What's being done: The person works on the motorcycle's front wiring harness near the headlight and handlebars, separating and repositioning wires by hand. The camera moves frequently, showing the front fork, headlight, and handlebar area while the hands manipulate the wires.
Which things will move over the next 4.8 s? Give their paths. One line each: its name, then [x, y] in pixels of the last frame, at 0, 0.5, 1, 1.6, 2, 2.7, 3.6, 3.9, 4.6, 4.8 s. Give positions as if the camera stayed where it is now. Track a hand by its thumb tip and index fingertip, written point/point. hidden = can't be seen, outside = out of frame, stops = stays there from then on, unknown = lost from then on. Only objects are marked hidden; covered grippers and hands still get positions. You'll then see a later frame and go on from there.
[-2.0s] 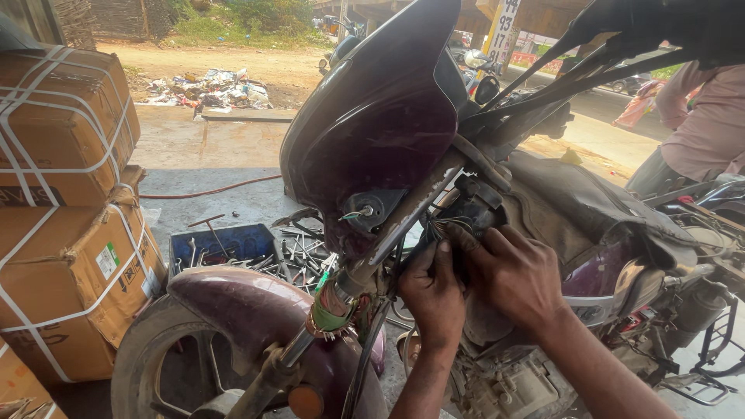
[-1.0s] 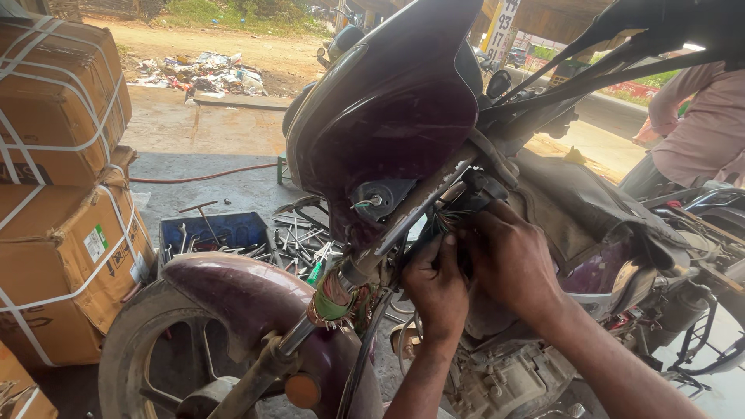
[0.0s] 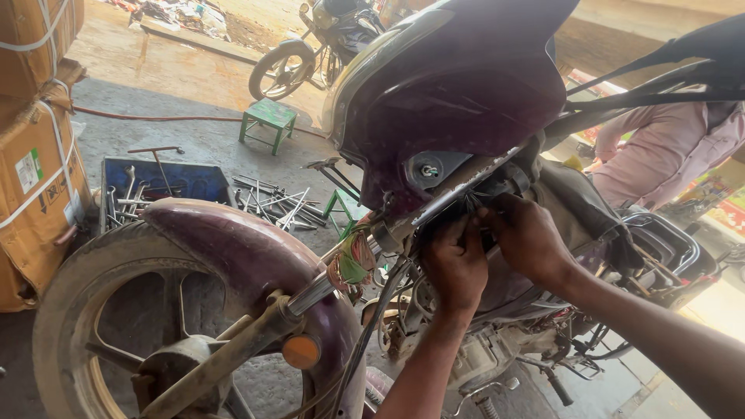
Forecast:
multicolored wiring harness bundle: [469, 204] [470, 202] [479, 199] [475, 194] [475, 194] [469, 194] [481, 186] [485, 184] [474, 185] [476, 185]
left hand: [474, 217]/[480, 224] [474, 214]/[480, 216] [478, 213]/[483, 214] [475, 212]/[485, 211] [477, 214]/[486, 209] [476, 212]/[480, 206] [478, 203]/[488, 204] stops
right hand: [484, 209]/[487, 212] [487, 204]/[488, 213] [498, 195]/[501, 182] [484, 210]/[484, 197] [493, 200]/[490, 193] [487, 199]/[479, 188] [502, 179]/[504, 164] [503, 213]/[494, 189] [486, 200]/[500, 194] [489, 198]/[499, 194]

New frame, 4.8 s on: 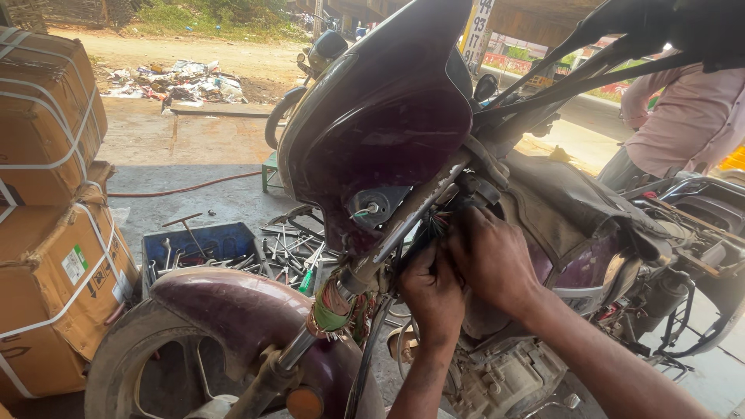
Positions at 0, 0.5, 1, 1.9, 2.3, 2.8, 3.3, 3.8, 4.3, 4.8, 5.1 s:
multicolored wiring harness bundle: [436, 222] [436, 226] [441, 220] [439, 217] [436, 217] [441, 214] [445, 213] [439, 208] stops
left hand: [441, 245]/[454, 235] [442, 246]/[450, 233] [443, 238]/[458, 248] [442, 239]/[455, 233] [441, 238]/[455, 236] [442, 239]/[454, 231] [449, 241]/[456, 226] [440, 225]/[456, 237] [438, 228]/[454, 228] stops
right hand: [451, 233]/[463, 227] [447, 237]/[455, 233] [457, 219]/[466, 206] [460, 236]/[454, 215] [459, 224]/[462, 211] [466, 236]/[457, 219] [462, 217]/[467, 209] [463, 217]/[469, 210] [456, 217]/[464, 194] [463, 233]/[461, 218] [450, 229]/[455, 224]

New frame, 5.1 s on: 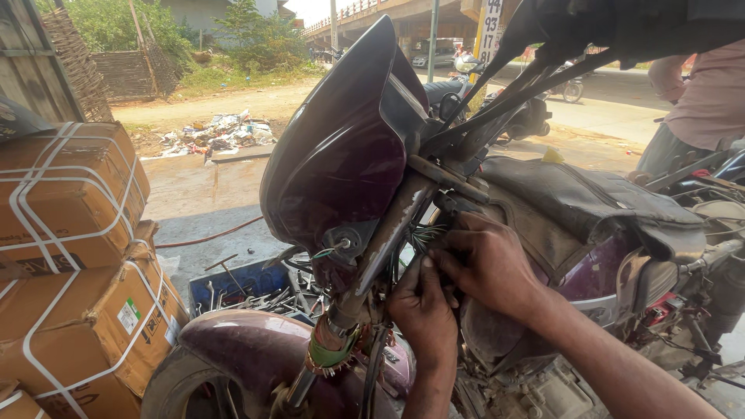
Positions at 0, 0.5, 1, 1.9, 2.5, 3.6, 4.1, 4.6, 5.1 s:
multicolored wiring harness bundle: [425, 236] [424, 238] [430, 241] [428, 249] [433, 249] [438, 255] [429, 250] [415, 230] [425, 233]
left hand: [429, 261]/[448, 259] [431, 260]/[447, 258] [441, 264]/[453, 268] [437, 268]/[450, 262] [437, 267]/[455, 268] [444, 273]/[457, 271] [449, 276]/[444, 265] [425, 254]/[437, 256] [420, 260]/[441, 249]
right hand: [440, 257]/[445, 250] [436, 252]/[447, 244] [438, 269]/[453, 255] [440, 252]/[456, 253] [452, 272]/[441, 252] [463, 273]/[466, 264] [436, 260]/[449, 262] [441, 245]/[448, 255] [445, 251]/[453, 259]

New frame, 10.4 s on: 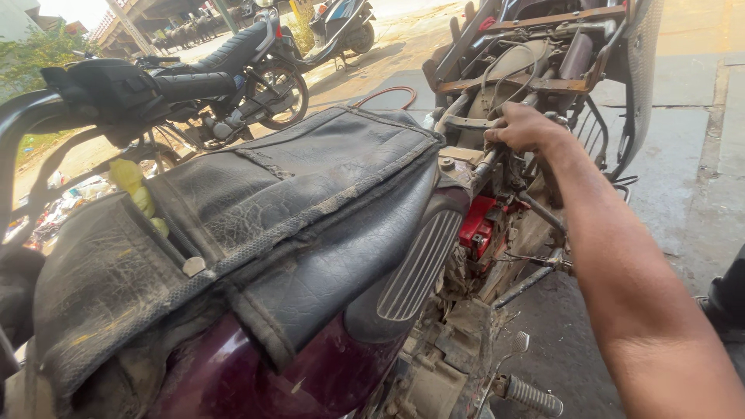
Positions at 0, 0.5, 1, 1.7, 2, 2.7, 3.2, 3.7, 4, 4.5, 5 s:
right hand: [490, 139]/[500, 126] [445, 156]/[464, 138] unknown

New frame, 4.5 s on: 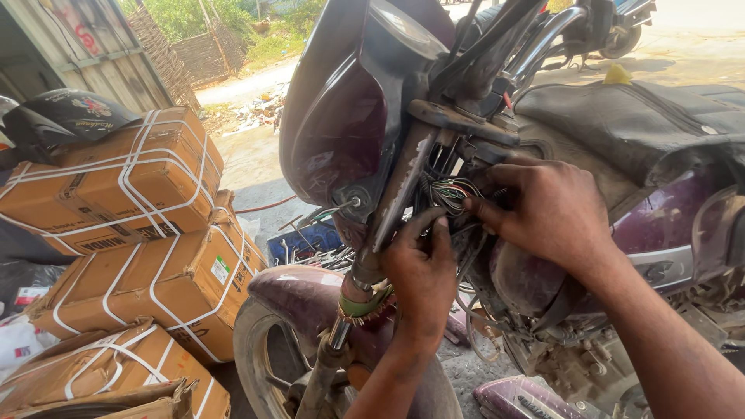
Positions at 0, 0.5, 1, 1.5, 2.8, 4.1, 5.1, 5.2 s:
multicolored wiring harness bundle: [454, 194] [456, 197] [448, 198] [441, 196] [445, 201] [440, 200] [443, 209] [442, 208]
left hand: [442, 224]/[442, 213] [442, 230]/[438, 205] [449, 222]/[442, 229] [451, 213]/[445, 207] [453, 231]/[449, 214] [447, 209]/[458, 210] [466, 220]/[460, 230] [466, 221]/[460, 230]
right hand: [469, 208]/[487, 184] [456, 225]/[462, 171] [471, 198]/[473, 167] [468, 201]/[473, 168] [463, 201]/[476, 149] [463, 196]/[477, 167] [464, 207]/[469, 172] [465, 207]/[470, 172]

